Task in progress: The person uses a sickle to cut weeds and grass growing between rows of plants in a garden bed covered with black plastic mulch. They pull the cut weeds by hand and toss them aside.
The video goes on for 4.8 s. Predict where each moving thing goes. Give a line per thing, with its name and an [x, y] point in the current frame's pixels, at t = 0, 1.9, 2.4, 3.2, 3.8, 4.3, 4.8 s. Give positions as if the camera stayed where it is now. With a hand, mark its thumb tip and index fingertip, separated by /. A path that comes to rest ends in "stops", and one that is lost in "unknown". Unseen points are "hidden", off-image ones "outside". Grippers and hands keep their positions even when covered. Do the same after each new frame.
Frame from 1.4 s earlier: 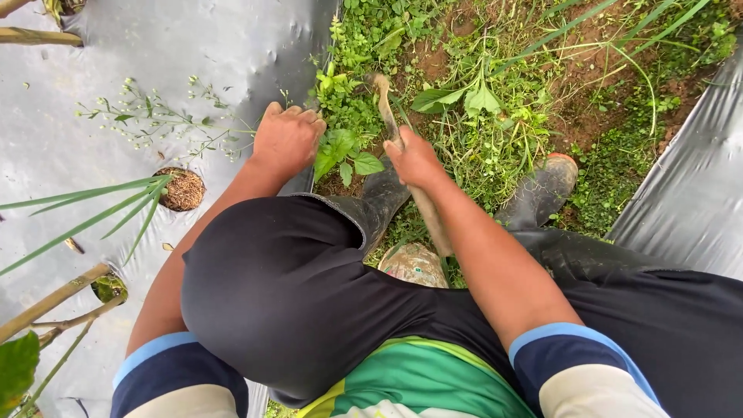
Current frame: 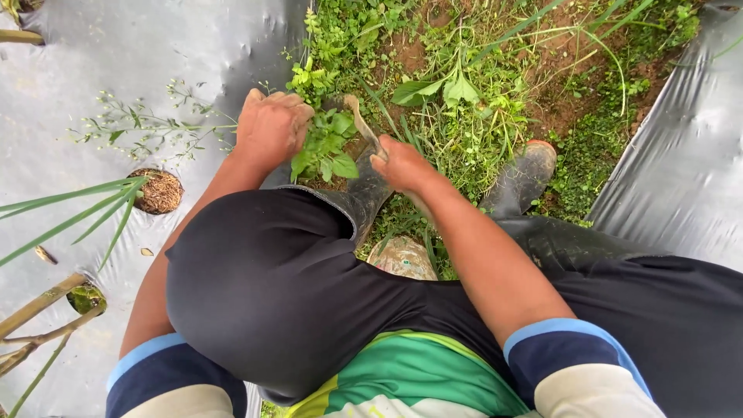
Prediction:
curved sickle with wooden handle: [371, 137] [719, 64] [540, 73] [506, 71] [502, 47] [499, 35] [496, 39]
broad-leaved green weed: [327, 149] [327, 149] [349, 167] [377, 169] [376, 174] [395, 170] [410, 118]
small fern frond: hidden [272, 138] [272, 138] [272, 138] [272, 138] [272, 138] [268, 121]
left hand: [299, 117]/[296, 131] [315, 161]/[329, 101] [338, 133]/[338, 143] [335, 139]/[381, 103] [347, 158]/[354, 151] [375, 139]/[388, 122] [313, 154]/[324, 120]
right hand: [369, 167]/[376, 161] [679, 130]/[707, 116] [546, 113]/[583, 95] [520, 117]/[553, 86] [512, 100]/[537, 57] [507, 89]/[534, 44] [505, 87]/[529, 44]

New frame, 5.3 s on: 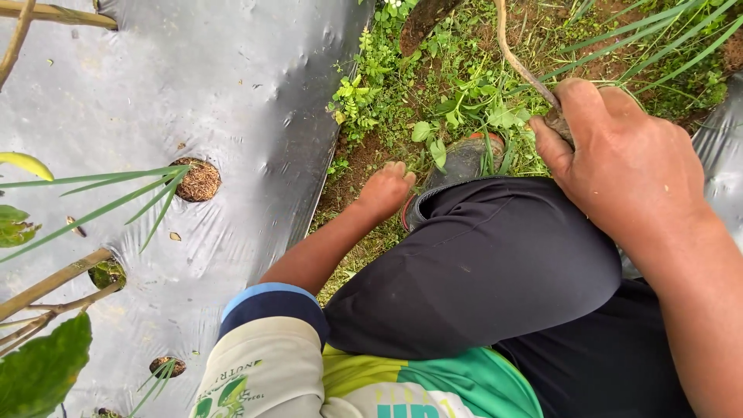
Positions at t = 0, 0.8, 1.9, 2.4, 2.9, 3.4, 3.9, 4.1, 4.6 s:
curved sickle with wooden handle: [532, 79] [528, 75] [521, 75] [532, 70] [562, 65] [558, 71] [553, 67] [552, 73] [544, 68]
weed sprig with white flowers: hidden [394, 9] hidden [437, 38] [402, 53] [405, 73] [465, 48] [478, 68] [478, 68]
left hand: [401, 187]/[400, 191] [381, 135]/[383, 124] [412, 129]/[422, 131] [380, 84]/[386, 67] [402, 68]/[439, 34] [431, 59]/[425, 68] [425, 91]/[456, 65] [439, 64]/[409, 56] [448, 106]/[460, 103]
right hand: [539, 130]/[579, 114] [539, 129]/[574, 107] [532, 126]/[566, 108] [538, 123]/[576, 107] [562, 125]/[601, 103] [560, 122]/[598, 107] [557, 119]/[596, 104] [556, 123]/[591, 105] [553, 121]/[590, 111]

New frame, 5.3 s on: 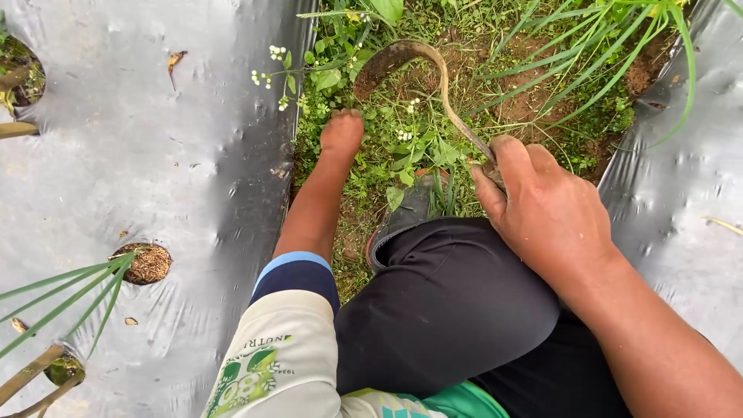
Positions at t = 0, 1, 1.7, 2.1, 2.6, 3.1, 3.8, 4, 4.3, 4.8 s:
curved sickle with wooden handle: [467, 131] [464, 132] [473, 139] [468, 136] [467, 136] [466, 131] [473, 134] [460, 139] [444, 138] [434, 150]
left hand: [344, 132]/[348, 123] [340, 148]/[345, 141] [323, 194]/[351, 152] [347, 177]/[350, 173] [316, 185]/[343, 146] [316, 181]/[313, 186] [320, 188]/[319, 181] [325, 186]/[328, 182] [324, 171]/[320, 164] [361, 186]/[363, 181]
right hand: [476, 176]/[501, 152] [473, 183]/[502, 158] [480, 187]/[507, 157] [474, 184]/[502, 157] [474, 184]/[503, 162] [469, 182]/[500, 157] [473, 182]/[502, 163] [462, 189]/[495, 176] [445, 189]/[477, 171] [445, 203]/[473, 190]

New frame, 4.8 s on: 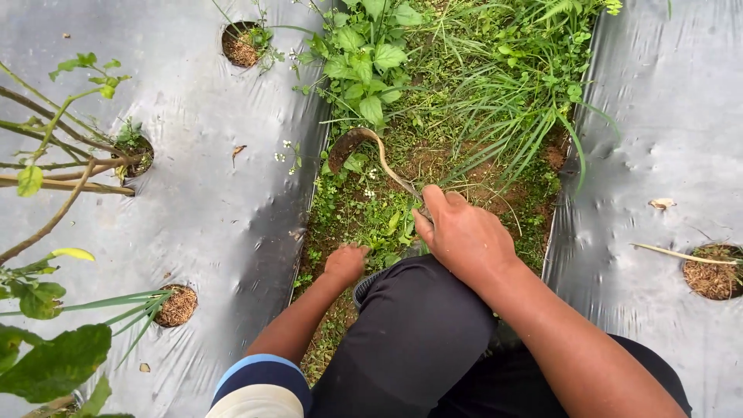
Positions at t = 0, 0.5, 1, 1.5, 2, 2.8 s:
curved sickle with wooden handle: [401, 181] [447, 165] [527, 117] [519, 104] [501, 93] [500, 117]
leafy green weed clump: hidden [341, 164] [341, 164] [377, 99] [350, 135] [335, 150]
left hand: [361, 258]/[363, 256] [362, 212]/[353, 187] [375, 122]/[357, 85] [359, 103]/[371, 103] [349, 154]/[349, 152] [333, 158]/[331, 162]
right hand: [411, 215]/[432, 211] [451, 202]/[471, 197] [517, 157]/[538, 154] [511, 142]/[534, 139] [498, 130]/[511, 128] [493, 161]/[509, 150]

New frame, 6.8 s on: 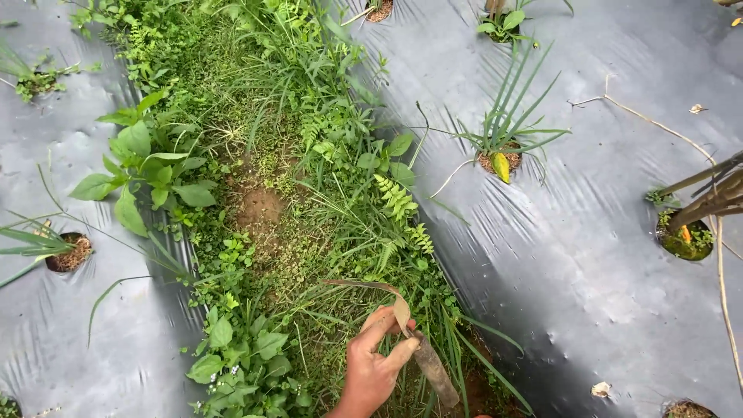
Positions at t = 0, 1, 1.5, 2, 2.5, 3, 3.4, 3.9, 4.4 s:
curved sickle with wooden handle: [406, 325] [415, 305] [394, 311] [392, 347] [451, 367] [483, 394] [510, 383] [599, 386] [617, 342]
left hand: [413, 340]/[416, 324] [422, 316]/[416, 300] [404, 320]/[394, 301] [406, 360]/[385, 331] [473, 397]/[440, 350] outside/[473, 389] outside/[471, 379] outside [439, 279]/[430, 272]

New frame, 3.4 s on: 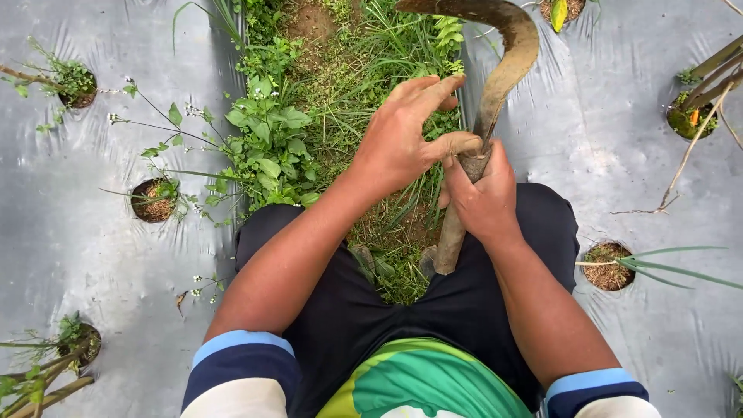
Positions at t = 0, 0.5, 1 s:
curved sickle with wooden handle: [485, 122] [552, 126] [582, 97]
left hand: [475, 138]/[460, 80] [429, 108]/[422, 85] [458, 77]/[452, 76]
right hand: [449, 157]/[460, 151] [515, 141]/[520, 148] [545, 108]/[551, 119]

